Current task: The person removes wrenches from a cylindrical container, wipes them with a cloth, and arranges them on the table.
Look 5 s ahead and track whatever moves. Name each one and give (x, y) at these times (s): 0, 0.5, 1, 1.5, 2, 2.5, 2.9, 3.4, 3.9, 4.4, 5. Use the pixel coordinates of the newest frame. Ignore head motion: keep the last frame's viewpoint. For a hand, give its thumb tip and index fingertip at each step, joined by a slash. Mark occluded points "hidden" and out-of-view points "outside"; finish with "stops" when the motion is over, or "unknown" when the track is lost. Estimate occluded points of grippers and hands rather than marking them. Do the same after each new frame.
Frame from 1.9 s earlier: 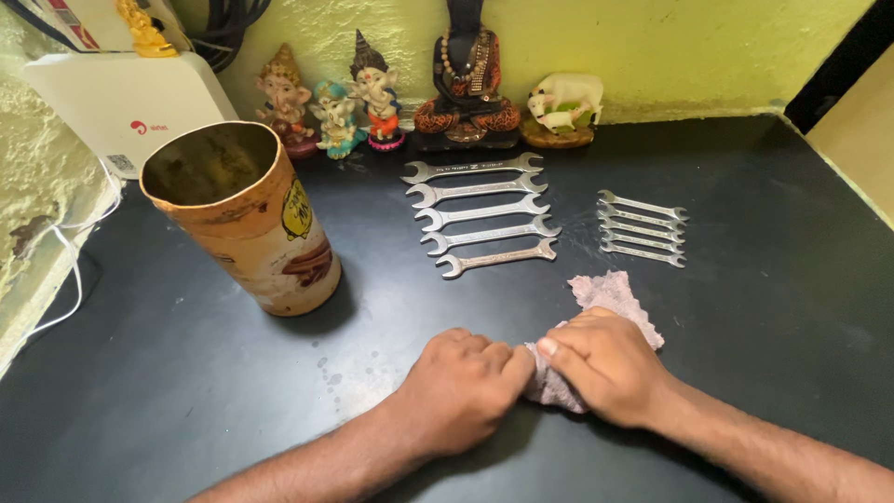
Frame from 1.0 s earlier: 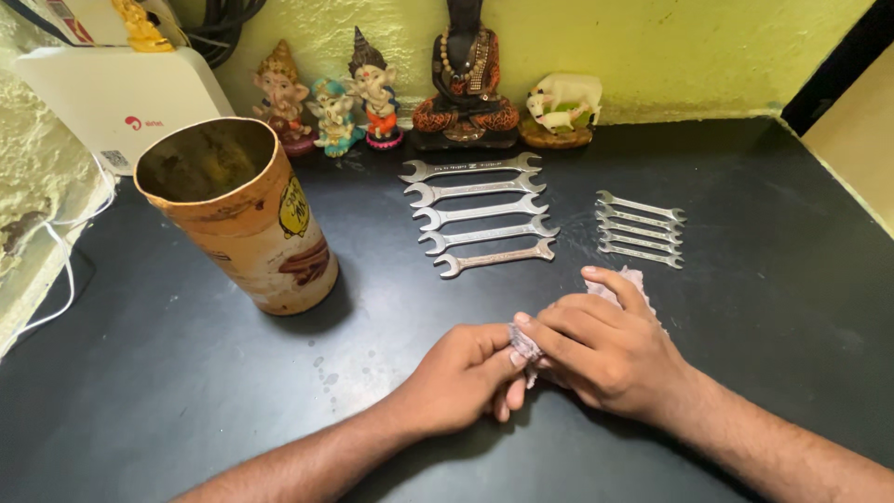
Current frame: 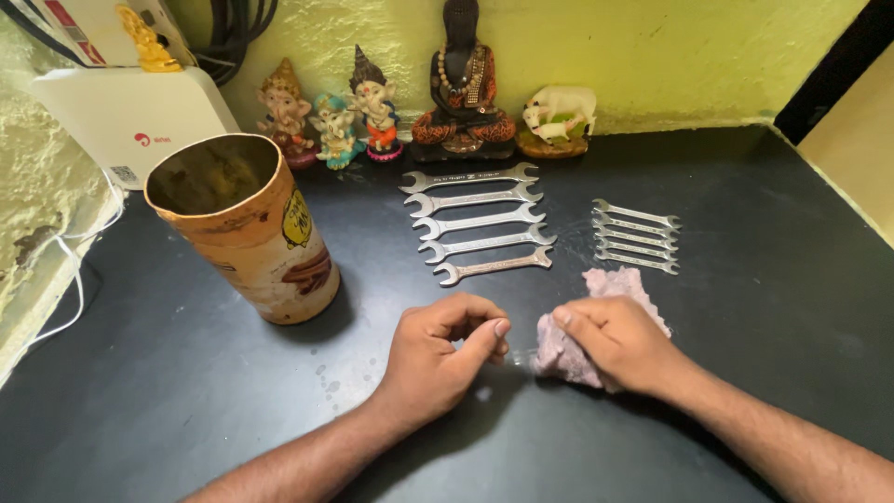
pink spotted cloth: (587, 335) (566, 355) (594, 323) (555, 336) (560, 359) (597, 400) (590, 349) (597, 395) (613, 408) (583, 347) (570, 346)
small silver open-end wrench: (514, 358) (515, 344) (497, 310) hidden hidden hidden (522, 328) (518, 319) (514, 311) stops
left hand: (502, 326)/(504, 327) (525, 360)/(539, 344) (499, 310)/(500, 266) (531, 349)/(539, 364) (531, 365)/(517, 367) (522, 401)/(520, 378) (518, 337)/(505, 359) (542, 371)/(524, 375) (545, 385)/(529, 383) (509, 326)/(514, 337) (504, 331)/(507, 328)
right hand: (559, 315)/(575, 350) (553, 313)/(552, 351) (657, 272)/(624, 266) (540, 357)/(540, 343) (540, 352)/(544, 333) (551, 368)/(568, 384) (606, 267)/(577, 270) (546, 353)/(552, 350) (571, 379)/(578, 352) (583, 286)/(571, 277) (608, 312)/(612, 273)

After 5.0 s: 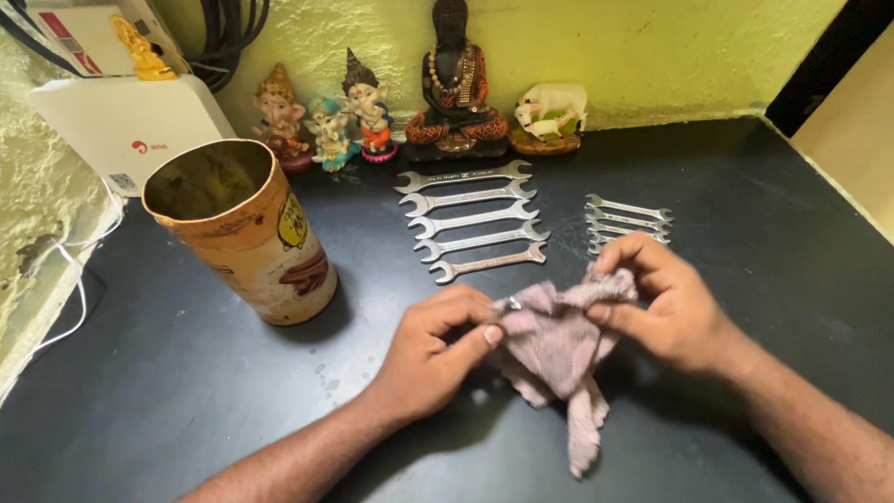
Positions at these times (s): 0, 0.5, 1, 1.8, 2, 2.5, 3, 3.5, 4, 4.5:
pink spotted cloth: (559, 347) (545, 332) (535, 315) (590, 416) (558, 423) (562, 419) (566, 415) (553, 419) (561, 406) (567, 415)
small silver open-end wrench: (503, 310) (439, 265) (498, 313) (522, 357) (503, 355) (502, 356) (501, 359) (490, 369) (508, 355) (514, 362)
left hand: (494, 333)/(497, 330) (442, 287)/(454, 284) (490, 328)/(500, 342) (506, 357)/(521, 344) (501, 357)/(507, 348) (511, 364)/(507, 348) (508, 368)/(511, 361) (510, 381)/(496, 391) (512, 381)/(505, 387) (524, 389)/(512, 394)
right hand: (597, 313)/(600, 275) (596, 271)/(596, 207) (599, 444)/(574, 398) (575, 328)/(584, 306) (522, 386)/(505, 359) (533, 355)/(535, 323) (534, 350)/(530, 336) (532, 373)/(516, 355) (536, 336)/(530, 322) (535, 347)/(530, 330)

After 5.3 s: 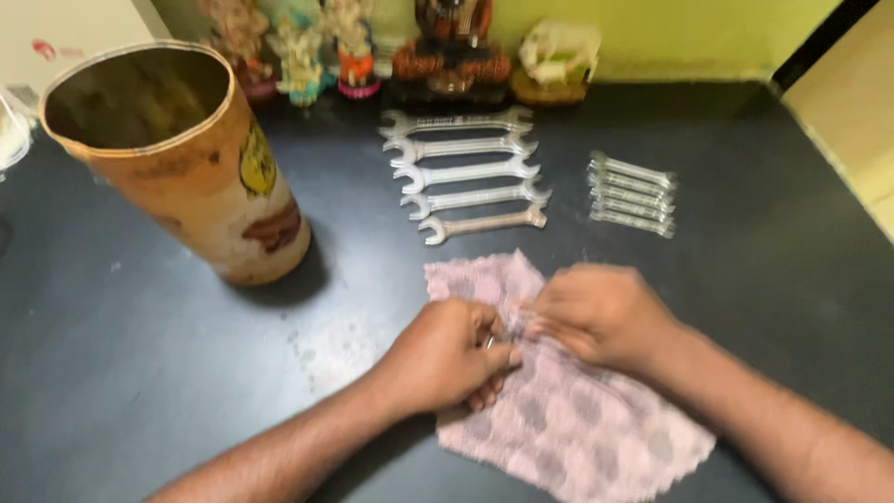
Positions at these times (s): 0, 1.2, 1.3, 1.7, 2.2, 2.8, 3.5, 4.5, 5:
pink spotted cloth: (559, 391) (560, 379) (554, 392) (552, 386) (535, 400) (533, 397) (544, 385) (553, 373) (563, 381)
small silver open-end wrench: (499, 338) (512, 325) (502, 348) (505, 344) (489, 357) (485, 349) (503, 326) (510, 324) (518, 324)
left hand: (519, 353)/(507, 362) (515, 356)/(500, 370) (517, 359)/(493, 372) (510, 370)/(494, 376) (501, 369)/(481, 377) (491, 357)/(485, 380) (501, 351)/(480, 379) (494, 338)/(504, 312) (518, 351)/(511, 326)
right hand: (527, 328)/(523, 312) (532, 309)/(529, 288) (524, 350)/(516, 333) (527, 331)/(522, 309) (511, 364)/(515, 349) (503, 345)/(502, 339) (537, 300)/(535, 289) (548, 316)/(553, 301) (539, 320)/(539, 307)

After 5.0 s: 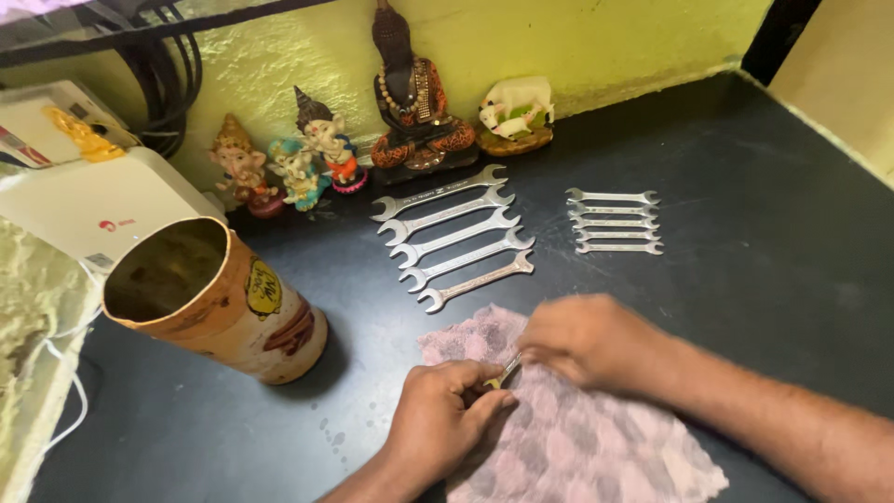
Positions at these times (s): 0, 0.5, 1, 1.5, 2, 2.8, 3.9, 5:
pink spotted cloth: (559, 419) (550, 418) (556, 409) (544, 418) (563, 401) (537, 409) (529, 429) (550, 409)
small silver open-end wrench: (508, 369) (511, 368) (512, 362) (502, 376) (506, 361) (494, 381) (489, 376) (508, 365)
left hand: (511, 396)/(503, 371) (515, 407)/(503, 386) (514, 408)/(500, 389) (511, 407)/(493, 395) (508, 411)/(493, 395) (485, 404)/(477, 395) (496, 385)/(479, 385) (503, 393)/(484, 398)
right hand: (527, 362)/(525, 349) (529, 358)/(517, 343) (531, 321)/(533, 305) (512, 360)/(513, 350) (543, 317)/(531, 288) (517, 364)/(507, 333) (504, 385)/(494, 369) (524, 351)/(521, 337)

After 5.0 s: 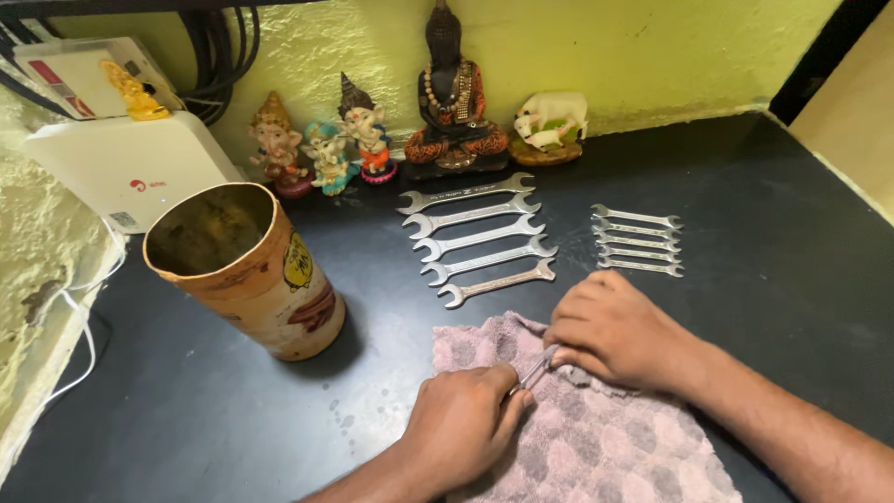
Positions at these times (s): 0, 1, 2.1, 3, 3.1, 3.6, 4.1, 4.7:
pink spotted cloth: (573, 419) (582, 408) (561, 430) (578, 421) (572, 421) (533, 405) (555, 398) (556, 395)
small silver open-end wrench: (534, 372) (530, 342) (522, 397) (531, 370) (526, 386) (519, 375) (513, 366) (519, 368)
left hand: (528, 398)/(506, 401) (510, 373)/(503, 368) (532, 402)/(532, 405) (529, 407)/(507, 387) (531, 397)/(512, 399) (496, 389)/(489, 387) (510, 376)/(493, 388) (515, 380)/(501, 386)
right hand: (551, 359)/(549, 346) (595, 313)/(586, 291) (547, 387)/(522, 359) (564, 371)/(549, 352) (557, 377)/(539, 361) (533, 426)/(512, 369) (550, 352)/(533, 321) (544, 362)/(539, 345)

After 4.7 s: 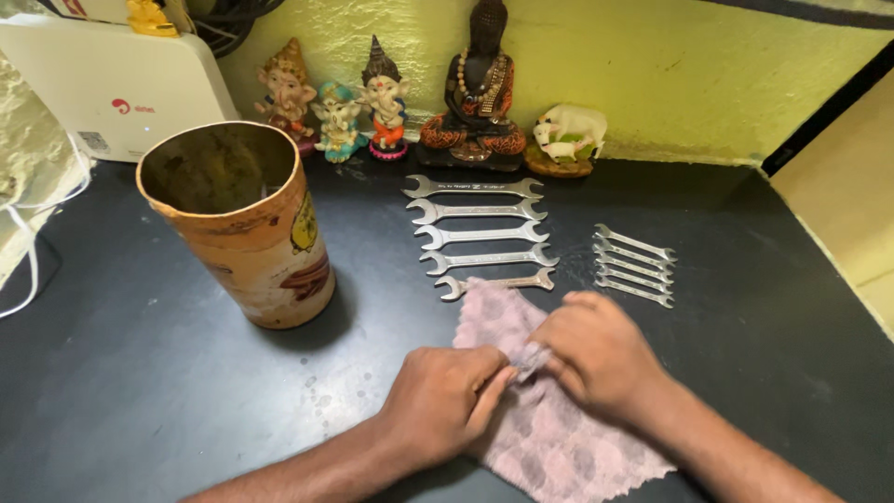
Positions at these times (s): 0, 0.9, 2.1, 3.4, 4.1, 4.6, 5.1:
pink spotted cloth: (545, 398) (532, 399) (552, 401) (553, 401) (529, 404) (553, 416) (550, 396)
small silver open-end wrench: (514, 366) hidden (515, 372) (517, 380) hidden hidden (541, 376)
left hand: (510, 377)/(493, 382) (516, 387)/(495, 387) (522, 383)/(506, 386) (514, 393)/(514, 411) (529, 401)/(514, 410) (531, 407)/(512, 411) (512, 394)/(496, 404)
right hand: (537, 364)/(533, 347) (527, 390)/(519, 367) (552, 360)/(544, 347) (561, 343)/(505, 319) (521, 398)/(493, 366) (547, 367)/(501, 352) (579, 329)/(579, 309)

